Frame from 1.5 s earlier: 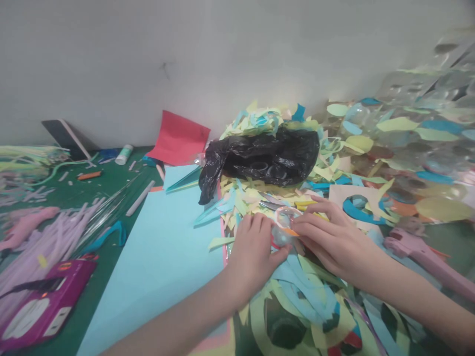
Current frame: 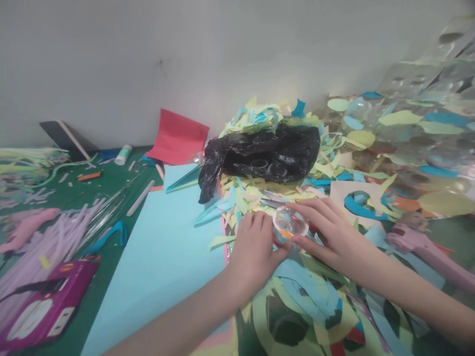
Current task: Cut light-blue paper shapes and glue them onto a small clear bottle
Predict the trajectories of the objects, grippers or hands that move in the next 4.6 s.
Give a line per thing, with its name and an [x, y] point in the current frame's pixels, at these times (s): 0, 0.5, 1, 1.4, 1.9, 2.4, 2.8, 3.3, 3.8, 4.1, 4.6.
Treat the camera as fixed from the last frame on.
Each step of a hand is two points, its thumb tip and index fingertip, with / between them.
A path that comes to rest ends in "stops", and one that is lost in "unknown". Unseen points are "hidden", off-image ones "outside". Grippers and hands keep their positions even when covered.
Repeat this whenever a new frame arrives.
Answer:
left hand: [285, 242]/[278, 227] [288, 243]/[278, 228] [288, 243]/[276, 231] [274, 244]/[264, 244] [276, 230]/[266, 216] [287, 237]/[269, 237] [293, 242]/[283, 229] [296, 241]/[280, 226] [292, 241]/[280, 225] [288, 236]/[273, 218] [285, 235]/[267, 225]
right hand: [292, 235]/[285, 209] [291, 236]/[284, 209] [292, 236]/[284, 209] [292, 234]/[284, 208] [292, 235]/[284, 207] [291, 235]/[284, 207] [293, 234]/[283, 205] [338, 198]/[323, 189] [341, 186]/[351, 206] [317, 184]/[322, 199] [304, 191]/[305, 199]

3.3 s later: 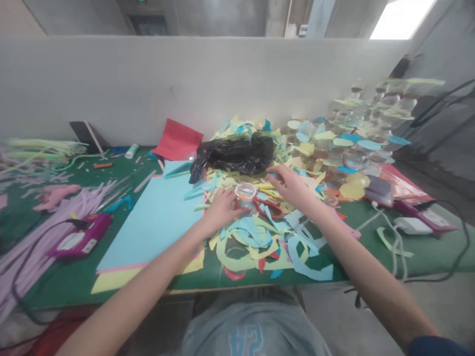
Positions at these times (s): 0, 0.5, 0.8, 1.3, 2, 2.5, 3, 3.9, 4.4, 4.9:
left hand: [250, 211]/[243, 204] [247, 210]/[243, 202] [245, 207]/[238, 198] [244, 208]/[235, 203] [246, 208]/[238, 197] [233, 212]/[230, 199] [184, 175]/[182, 174] [175, 175]/[170, 178] [177, 189]/[171, 183] [172, 184]/[169, 183]
right hand: [269, 179]/[266, 176] [275, 174]/[283, 188] [264, 174]/[269, 184] [261, 181]/[263, 188] stops

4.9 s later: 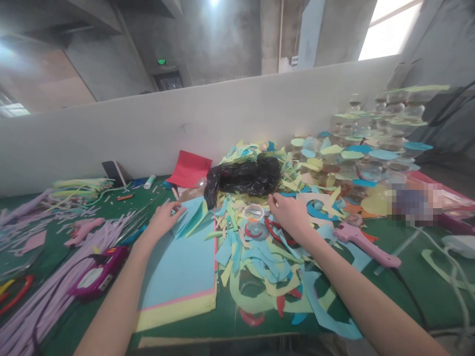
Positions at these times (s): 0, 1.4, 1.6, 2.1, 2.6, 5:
small light-blue paper piece: hidden hidden [173, 178] [173, 190] hidden hidden

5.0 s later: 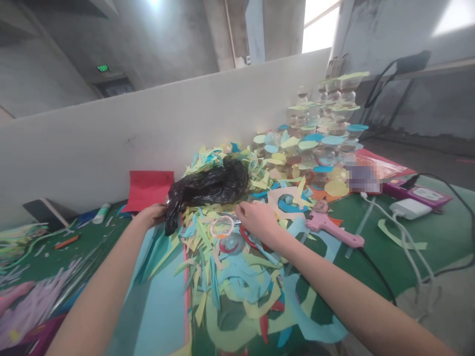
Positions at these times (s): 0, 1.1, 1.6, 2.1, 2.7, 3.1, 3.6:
small light-blue paper piece: hidden hidden [140, 217] [164, 220] [205, 226] [212, 224] [210, 219]
left hand: [176, 212]/[177, 206] [161, 214]/[162, 212] [137, 223]/[138, 220] unknown

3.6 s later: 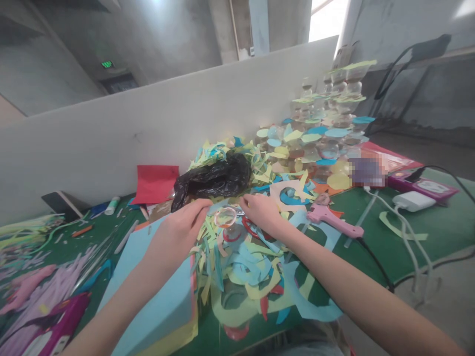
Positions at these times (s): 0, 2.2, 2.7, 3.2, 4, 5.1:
small light-blue paper piece: [214, 209] hidden hidden [160, 207] [174, 196] [201, 213]

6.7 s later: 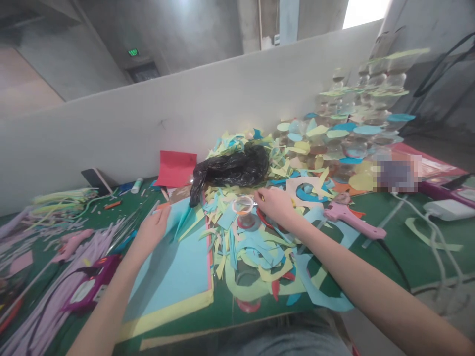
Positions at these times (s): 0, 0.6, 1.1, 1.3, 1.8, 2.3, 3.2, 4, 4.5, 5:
small light-blue paper piece: [177, 213] [241, 186] [240, 196] [237, 192] [234, 197] [228, 200] [235, 198] stops
left hand: [168, 208]/[169, 220] [238, 202]/[234, 199] [236, 215]/[238, 206] [225, 203]/[223, 189] [227, 198]/[224, 193] [215, 195]/[217, 192] [233, 204]/[232, 203] stops
right hand: [258, 193]/[262, 204] [235, 211]/[242, 195] [238, 208]/[236, 201] [240, 200]/[239, 195] [238, 205]/[239, 198] [240, 207]/[236, 206] [243, 196]/[244, 198] stops

